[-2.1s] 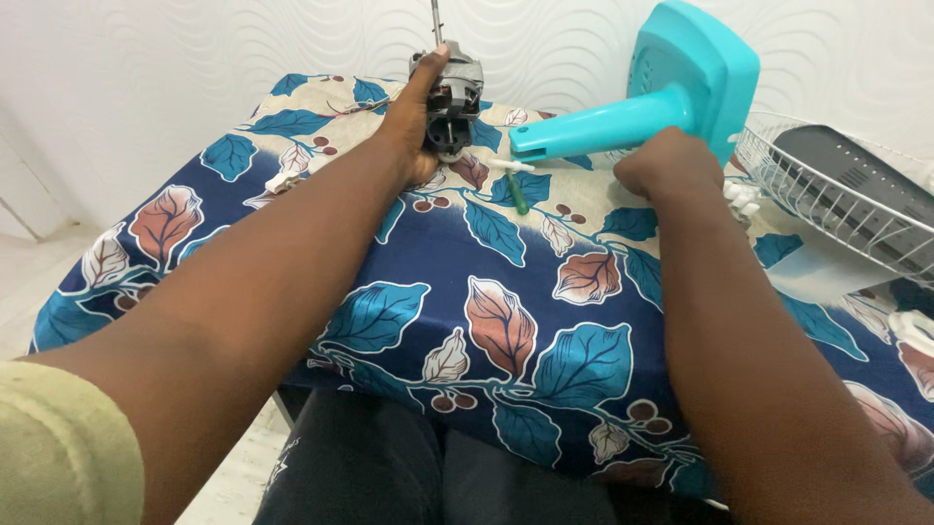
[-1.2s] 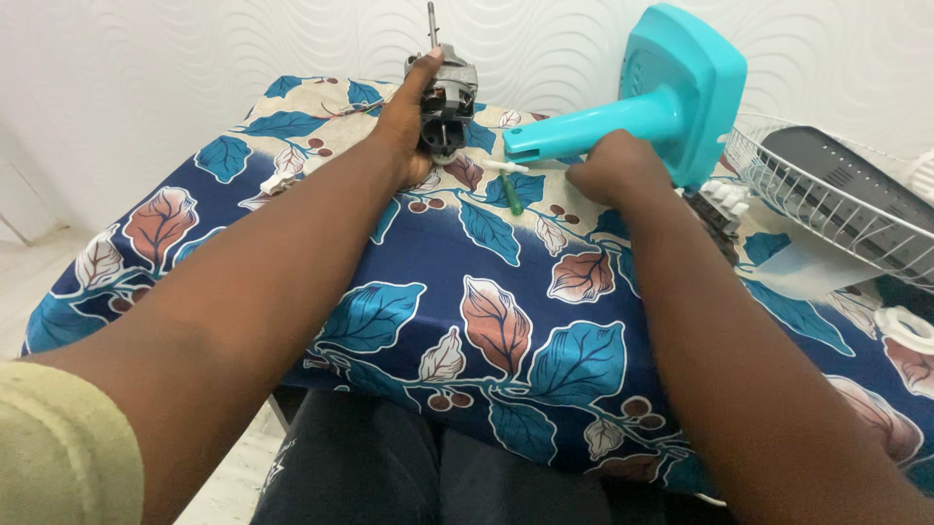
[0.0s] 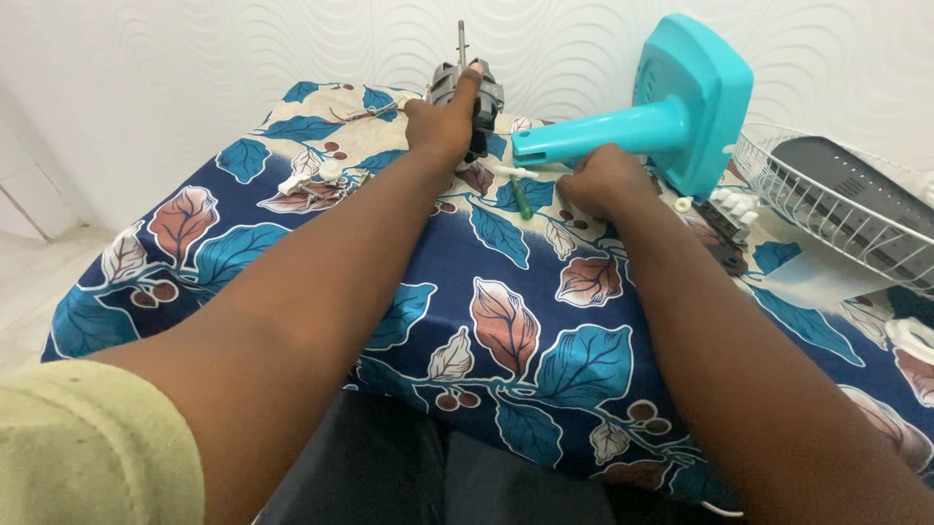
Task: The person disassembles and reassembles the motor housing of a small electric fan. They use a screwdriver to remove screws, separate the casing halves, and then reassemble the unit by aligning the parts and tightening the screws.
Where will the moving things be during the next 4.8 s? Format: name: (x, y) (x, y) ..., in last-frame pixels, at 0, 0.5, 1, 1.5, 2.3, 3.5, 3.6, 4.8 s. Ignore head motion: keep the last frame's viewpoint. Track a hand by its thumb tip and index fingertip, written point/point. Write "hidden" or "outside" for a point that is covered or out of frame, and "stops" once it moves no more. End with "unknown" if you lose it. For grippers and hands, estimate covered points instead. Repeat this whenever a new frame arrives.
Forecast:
gray metal fan motor: (473, 105) (446, 101) (454, 97) (454, 99) (448, 99) (452, 95) stops
round white plastic gear: (330, 171) (330, 171) (330, 171) (377, 157) (453, 135) stops
left hand: (480, 71)/(419, 109) (423, 58)/(447, 75) (400, 60)/(437, 65) (397, 57)/(441, 65) (425, 60)/(458, 82) (431, 59)/(457, 78) (431, 57)/(457, 77) (435, 54)/(468, 83)
right hand: (564, 189)/(579, 190) (514, 149)/(525, 148) (337, 153)/(324, 138) (340, 179)/(338, 187) (450, 138)/(461, 124) (456, 151)/(449, 132) (454, 152)/(448, 136) (470, 136)/(477, 117)

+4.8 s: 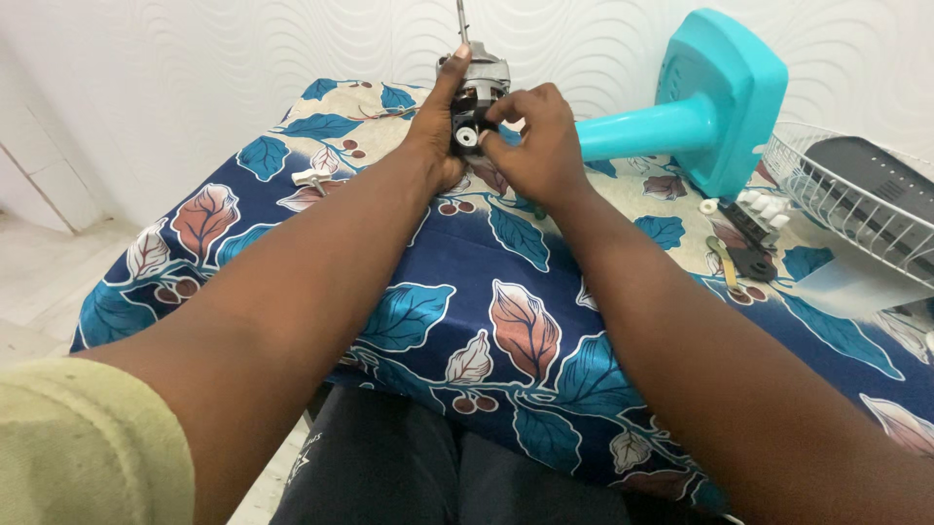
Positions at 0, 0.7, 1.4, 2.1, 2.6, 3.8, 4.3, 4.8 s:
gray metal fan motor: (477, 90) (510, 120) (508, 121) (504, 119) (485, 109) (466, 99) stops
white plastic gear pin: hidden hidden (536, 172) (536, 172) (536, 172) (489, 129) (486, 127) (511, 127)
left hand: (457, 51)/(489, 80) (496, 65)/(530, 110) (493, 70)/(529, 110) (488, 67)/(526, 111) (467, 51)/(504, 88) (450, 53)/(472, 84) stops
right hand: (490, 134)/(498, 115) (564, 48)/(558, 55) (554, 19)/(540, 27) (540, 18)/(539, 15) (568, 64)/(569, 68) (506, 109)/(510, 105) (500, 110)/(506, 105) (528, 95)/(542, 87)

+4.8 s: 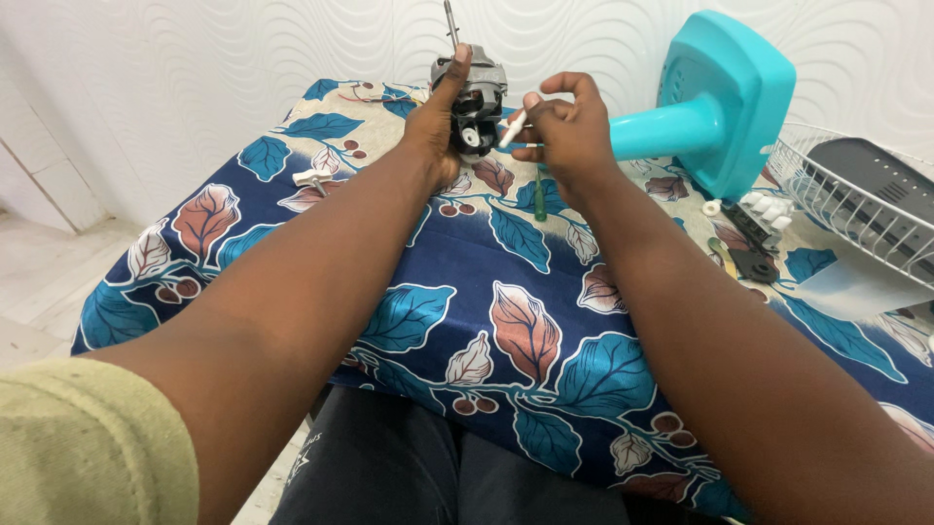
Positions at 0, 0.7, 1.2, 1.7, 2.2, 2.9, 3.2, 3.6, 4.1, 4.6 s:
white plastic gear pin: (514, 128) (502, 135) (494, 131) stops
right hand: (531, 96)/(545, 88) (497, 144)/(497, 132) (501, 134)/(501, 118) (487, 139)/(495, 123) (486, 146)/(496, 128) (496, 140)/(500, 133) (499, 135)/(502, 133) (494, 142)/(500, 136) (498, 138)/(507, 140) (497, 133)/(504, 134)

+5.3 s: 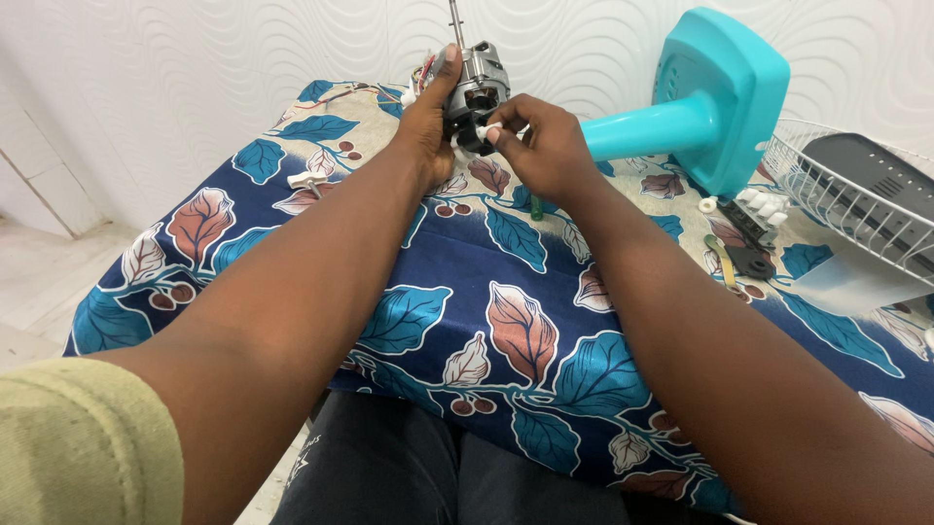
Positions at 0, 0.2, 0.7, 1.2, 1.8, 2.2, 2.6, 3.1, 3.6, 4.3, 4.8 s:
gray metal fan motor: (476, 92) (478, 92) (480, 96) (483, 95) (482, 94) (484, 102) stops
left hand: (448, 52)/(479, 76) (451, 54)/(479, 77) (452, 54)/(483, 80) (455, 54)/(485, 79) (450, 54)/(484, 78) (460, 53)/(486, 82) (470, 58)/(487, 90) stops
right hand: (490, 133)/(493, 126) (487, 126)/(503, 136) (488, 128)/(505, 128) (492, 106)/(508, 142) (485, 123)/(509, 150) (481, 134)/(498, 152) (533, 136)/(544, 158) (542, 173)/(555, 193) (546, 167)/(554, 187) (623, 178)/(654, 170) (634, 169)/(664, 161)

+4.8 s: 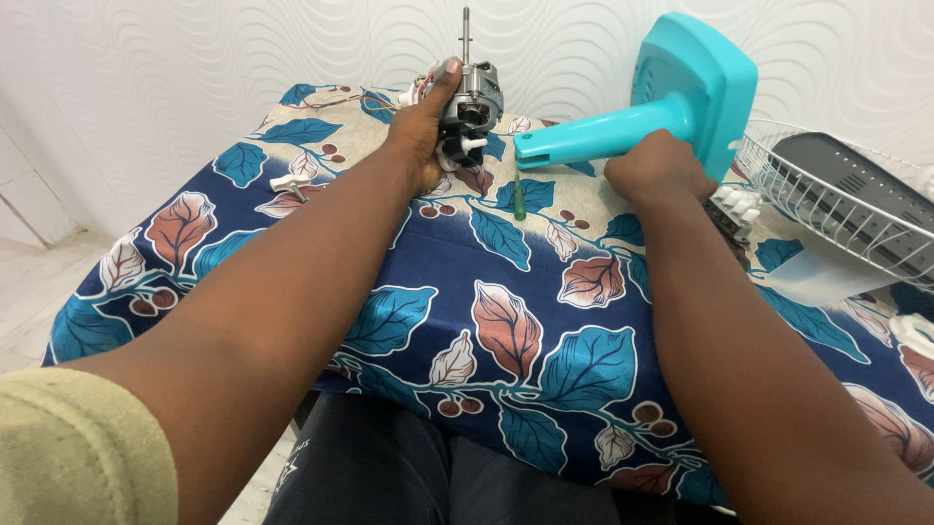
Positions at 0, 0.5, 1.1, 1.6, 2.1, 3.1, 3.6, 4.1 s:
left hand: (455, 63)/(472, 98) (454, 63)/(472, 95) (454, 62)/(471, 97) (454, 64)/(471, 95) (452, 64)/(469, 97) (447, 61)/(468, 85) (435, 61)/(461, 80) (436, 61)/(461, 80)
right hand: (616, 170)/(645, 162) (619, 173)/(649, 163) (620, 186)/(645, 173) (621, 194)/(643, 182) (616, 186)/(637, 172) (605, 180)/(629, 168) (512, 191)/(527, 183) (536, 178)/(552, 185)

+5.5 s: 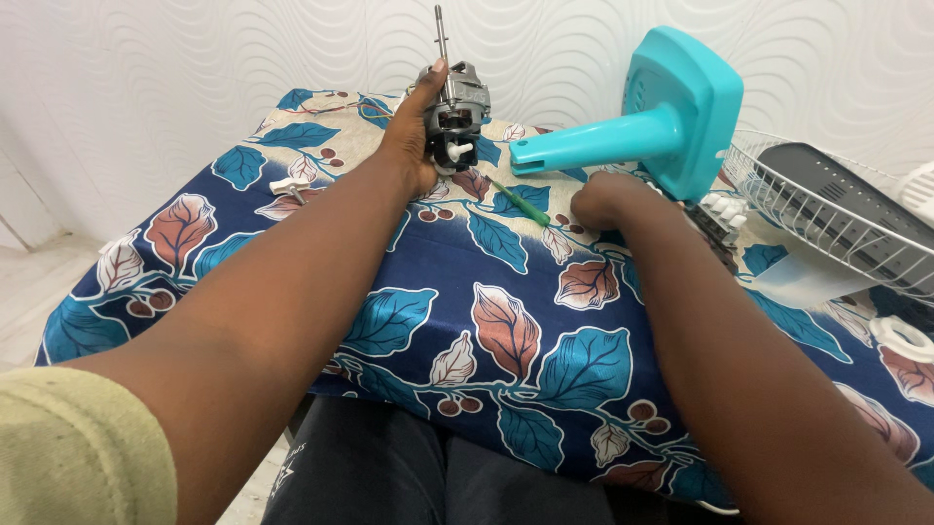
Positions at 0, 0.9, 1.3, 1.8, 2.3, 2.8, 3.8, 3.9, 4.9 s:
green-handled screwdriver: (524, 206) (524, 206) (514, 202) (531, 161) (527, 154) (533, 147) (555, 168) (561, 173) (556, 200)
right hand: (587, 221)/(598, 212) (547, 186)/(572, 192) (515, 204)/(519, 203) (531, 169)/(538, 158) (515, 159)/(525, 147) (514, 147)/(521, 147) (539, 157)/(567, 173) (547, 171)/(568, 175) (628, 191)/(651, 174)

